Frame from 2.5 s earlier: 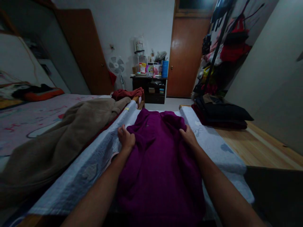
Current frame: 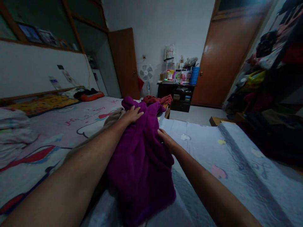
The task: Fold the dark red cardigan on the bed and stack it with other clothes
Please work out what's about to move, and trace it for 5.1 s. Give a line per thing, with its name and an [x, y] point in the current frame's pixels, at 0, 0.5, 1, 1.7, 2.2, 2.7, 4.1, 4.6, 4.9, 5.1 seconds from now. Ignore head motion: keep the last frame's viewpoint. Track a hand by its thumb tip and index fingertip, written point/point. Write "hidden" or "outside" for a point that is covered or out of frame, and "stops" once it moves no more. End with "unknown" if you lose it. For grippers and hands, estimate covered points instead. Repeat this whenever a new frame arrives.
purple fleece top: [142, 154] [137, 164] [115, 151] [112, 162] [107, 145] [164, 122] stops
black jacket with brown collar: [279, 126] [279, 126] [279, 126] [279, 126] [279, 126] [279, 126] [302, 136] hidden hidden hidden
left hand: [143, 112]/[139, 107] [127, 144]/[131, 119] [135, 125]/[140, 111] [131, 136]/[139, 125] [148, 131]/[145, 118] [164, 140]/[163, 128] [213, 167]/[213, 164] stops
right hand: [157, 130]/[155, 127] [153, 170]/[150, 147] [114, 159]/[116, 148] [127, 160]/[133, 140] [116, 187]/[127, 159] [182, 184]/[182, 169] outside unknown

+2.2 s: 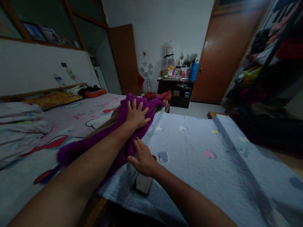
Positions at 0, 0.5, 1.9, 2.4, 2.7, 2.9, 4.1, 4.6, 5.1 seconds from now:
purple fleece top: [118, 129] [163, 112] stops
black jacket with brown collar: [270, 119] [270, 119] [290, 124] hidden hidden hidden [203, 136] [201, 139] [214, 157]
left hand: [150, 120]/[147, 110] [163, 128]/[162, 118] [205, 151]/[205, 149] [205, 152]/[205, 149] [205, 152]/[205, 149] [205, 152]/[205, 149] [185, 129]/[184, 126] [188, 129]/[187, 125] [211, 180]/[212, 182]
right hand: [127, 158]/[134, 140] [178, 163]/[179, 152] [287, 128]/[292, 129] unknown

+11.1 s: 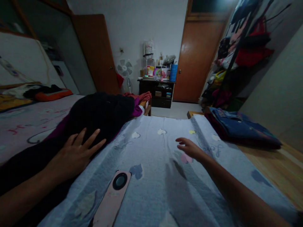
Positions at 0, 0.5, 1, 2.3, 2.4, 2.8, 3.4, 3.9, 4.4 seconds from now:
blue floral shirt: [240, 126] [240, 126] [253, 126] [189, 162] [181, 168] [176, 175] [184, 203] [185, 207] [180, 213]
left hand: [96, 156]/[107, 143] [137, 148]/[140, 137] [178, 162]/[176, 154] [170, 141]/[172, 139] [168, 146]/[167, 140] [164, 153]/[166, 148] [175, 193]/[175, 185] [165, 182]/[156, 171] [159, 167]/[160, 151]

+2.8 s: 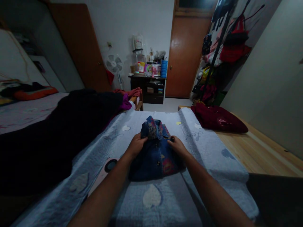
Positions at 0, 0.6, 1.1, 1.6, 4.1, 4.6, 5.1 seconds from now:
blue floral shirt: [155, 151] [156, 166] [161, 173] [156, 177] [149, 178] [149, 178] [139, 178]
left hand: [148, 138]/[150, 135] [156, 166]/[158, 163] [150, 162]/[143, 155] [145, 151]/[147, 138] [143, 144]/[152, 145] [151, 154]/[156, 151] [145, 165]/[151, 145]
right hand: [168, 141]/[168, 138] [170, 161]/[170, 162] [168, 156]/[169, 155] [160, 156]/[160, 159] [153, 162]/[151, 146] [166, 142]/[161, 148] unknown

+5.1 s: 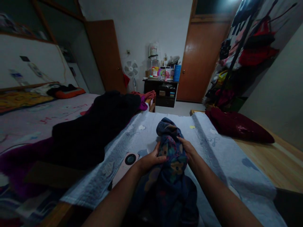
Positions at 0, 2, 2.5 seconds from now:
blue floral shirt: [168, 167] [106, 114] [108, 115]
left hand: [167, 159]/[169, 144] [119, 106]/[117, 97] [118, 107]/[112, 98]

